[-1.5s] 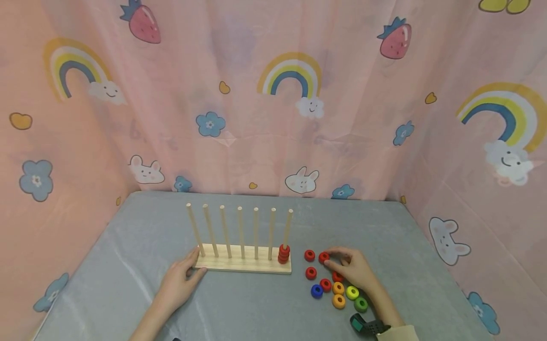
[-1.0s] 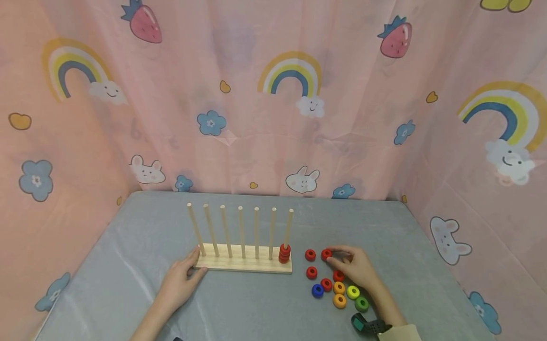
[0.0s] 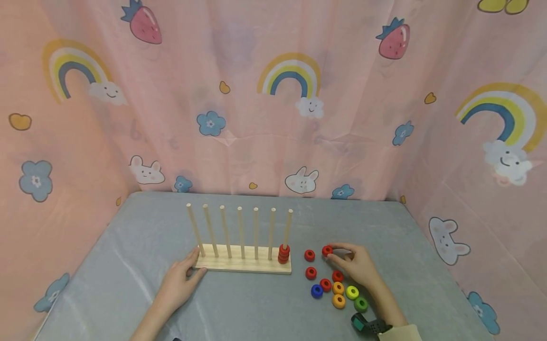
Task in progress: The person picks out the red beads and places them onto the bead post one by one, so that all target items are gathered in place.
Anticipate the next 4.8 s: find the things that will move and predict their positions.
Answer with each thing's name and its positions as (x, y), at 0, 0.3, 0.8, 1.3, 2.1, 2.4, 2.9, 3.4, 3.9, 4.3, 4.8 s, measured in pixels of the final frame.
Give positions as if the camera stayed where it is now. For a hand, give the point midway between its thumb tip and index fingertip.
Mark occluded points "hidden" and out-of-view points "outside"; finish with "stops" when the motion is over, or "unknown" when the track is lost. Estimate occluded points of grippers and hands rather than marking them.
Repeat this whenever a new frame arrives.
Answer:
red wooden bead: (327, 251) (327, 249) (327, 246) (327, 243) (327, 241) (324, 242) (322, 239) (318, 236) (314, 234) (309, 233) (306, 231)
right hand: (333, 251) (333, 249) (332, 246) (333, 243) (333, 241) (331, 242) (329, 239) (325, 236) (321, 234) (317, 232) (313, 231)

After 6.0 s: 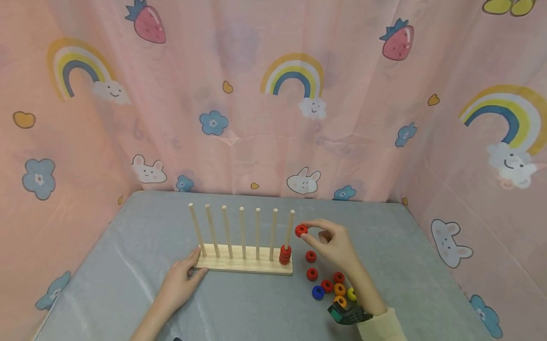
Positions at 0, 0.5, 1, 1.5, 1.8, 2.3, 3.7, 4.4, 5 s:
red wooden bead: (301, 230) (302, 226) (301, 222) (301, 219) (300, 215) (301, 212) (302, 208) (299, 207) (294, 208)
right hand: (308, 230) (309, 226) (308, 222) (309, 219) (308, 216) (308, 212) (310, 207) (308, 207) (302, 208)

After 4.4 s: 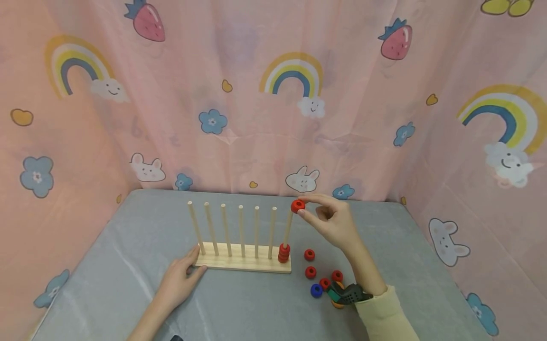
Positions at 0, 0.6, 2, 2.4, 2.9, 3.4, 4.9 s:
red wooden bead: (297, 206) (293, 207) (292, 211) (292, 212) (292, 212) (285, 244) (285, 244)
right hand: (306, 206) (301, 207) (299, 212) (299, 212) (299, 212) (299, 213) (321, 226)

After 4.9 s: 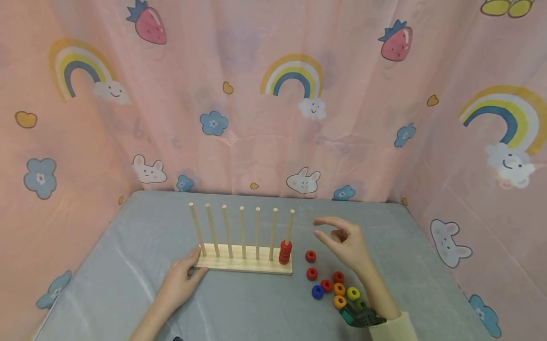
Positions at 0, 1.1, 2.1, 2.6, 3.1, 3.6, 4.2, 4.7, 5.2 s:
right hand: (322, 227) (341, 239) (355, 252) (353, 257) (347, 263) (344, 269) stops

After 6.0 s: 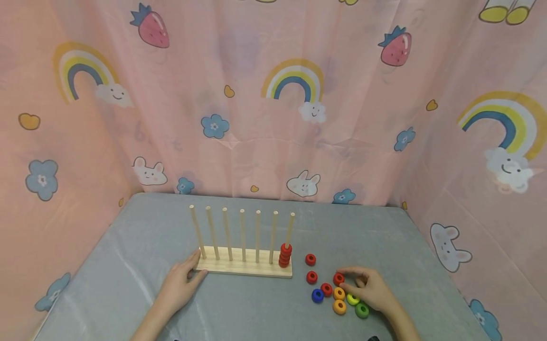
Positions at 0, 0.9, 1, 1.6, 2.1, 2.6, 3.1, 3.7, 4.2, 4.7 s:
red wooden bead: (338, 278) (339, 279) (339, 279) (340, 277) (341, 273) (343, 270) (341, 267) (339, 263) (334, 257) (329, 251)
right hand: (345, 277) (344, 277) (344, 277) (345, 275) (346, 271) (348, 268) (346, 266) (344, 263) (339, 256) (333, 251)

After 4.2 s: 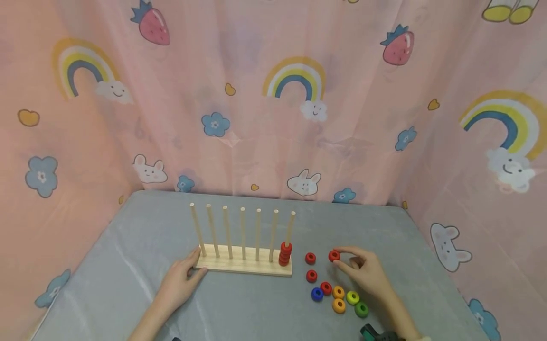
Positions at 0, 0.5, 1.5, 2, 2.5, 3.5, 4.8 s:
red wooden bead: (334, 256) (329, 250) (317, 245) (312, 244) (308, 242) (300, 238) (299, 231)
right hand: (339, 255) (333, 250) (323, 244) (318, 243) (314, 241) (307, 237) (306, 231)

